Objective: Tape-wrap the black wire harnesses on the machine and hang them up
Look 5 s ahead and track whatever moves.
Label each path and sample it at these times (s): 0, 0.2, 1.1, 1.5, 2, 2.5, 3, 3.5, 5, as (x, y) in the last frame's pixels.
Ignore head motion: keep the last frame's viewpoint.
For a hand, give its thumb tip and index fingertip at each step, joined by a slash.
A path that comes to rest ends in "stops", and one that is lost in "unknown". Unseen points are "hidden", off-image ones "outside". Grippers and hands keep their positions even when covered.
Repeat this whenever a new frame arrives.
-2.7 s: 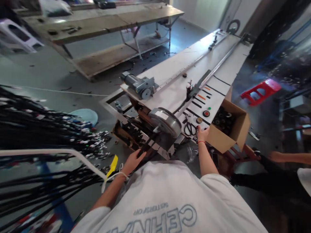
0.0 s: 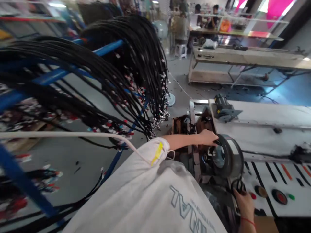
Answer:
black wire harness: (218, 142) (214, 139) (207, 138) (213, 154) (210, 156) (203, 159) (199, 153) (208, 147) (197, 154)
black-handled scissors: hidden (226, 195) (221, 193) (237, 182) stops
left hand: (218, 148)/(213, 142) (215, 144)/(212, 138) (208, 141)/(204, 136) (213, 155)/(215, 154) (215, 155)/(211, 160) (203, 156)/(200, 160) (198, 157)/(193, 158) (210, 146)/(203, 148) (197, 157)/(192, 160)

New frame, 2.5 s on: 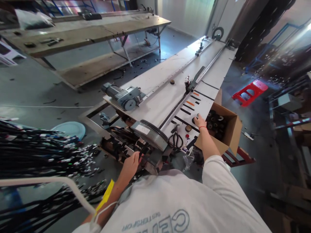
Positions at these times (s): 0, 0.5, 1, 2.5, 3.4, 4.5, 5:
black wire harness: (141, 155) (135, 155) (134, 144) (136, 156) (138, 152) (134, 158) (137, 151)
left hand: (138, 154)/(141, 158) (135, 160)/(135, 164) (131, 143)/(131, 149) (136, 160)/(138, 164) (140, 155)/(139, 155) (130, 162)/(132, 167) (139, 153)/(140, 157)
right hand: (196, 118)/(198, 115) (196, 117)/(198, 115) (141, 151)/(139, 146) (189, 133)/(195, 136) stops

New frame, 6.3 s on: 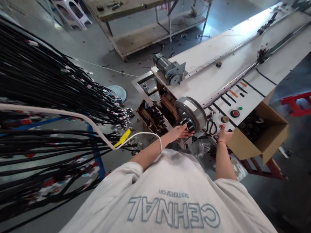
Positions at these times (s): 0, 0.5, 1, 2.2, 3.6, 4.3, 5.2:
black wire harness: (184, 124) (169, 135) (166, 131) (168, 132) (173, 128) (172, 132) (165, 135)
left hand: (188, 123)/(190, 132) (169, 139)/(166, 140) (163, 134)/(163, 137) (169, 138)/(164, 140) (172, 131)/(172, 130) (170, 137)/(170, 141) (163, 141)/(165, 141)

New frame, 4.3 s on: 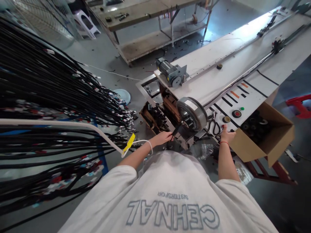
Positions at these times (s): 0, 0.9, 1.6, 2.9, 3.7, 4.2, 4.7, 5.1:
black wire harness: (174, 132) (167, 135) (175, 127) (177, 125) (172, 131) (177, 126) (176, 128) (174, 129)
left hand: (173, 137)/(172, 140) (165, 140)/(167, 140) (174, 129)/(177, 129) (174, 127)/(172, 134) (170, 134)/(170, 139) (178, 125)/(177, 132) (175, 129)/(174, 135) (178, 123)/(178, 127)

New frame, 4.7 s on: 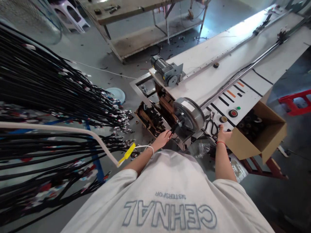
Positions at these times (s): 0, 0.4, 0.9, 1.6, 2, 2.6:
black wire harness: (173, 129) (171, 131) (171, 130) (179, 121) (174, 110) (172, 110)
black-handled scissors: (211, 126) (211, 126) (211, 126) (210, 125) (210, 125) (180, 129)
left hand: (173, 130)/(171, 136) (175, 124)/(175, 128) (174, 123)/(174, 127) (182, 123)/(178, 120) (176, 114)/(171, 112) (175, 112)/(170, 113)
right hand: (222, 124)/(228, 130) (222, 124)/(228, 130) (221, 124)/(229, 129) (190, 93)/(189, 101) (208, 130)/(212, 126) (179, 125)/(174, 138)

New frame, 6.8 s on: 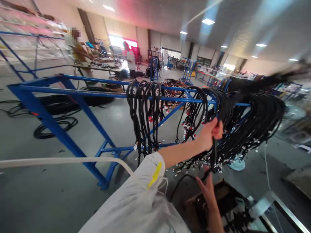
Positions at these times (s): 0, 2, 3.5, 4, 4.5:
black wire harness: (216, 129) (187, 117) (178, 139) (227, 161) (242, 205)
left hand: (214, 116)/(218, 126) (185, 120)/(187, 129) (177, 134)/(174, 147) (230, 168)/(215, 168) (242, 203)/(227, 206)
right hand: (191, 167)/(191, 172) (174, 140)/(170, 139) unknown

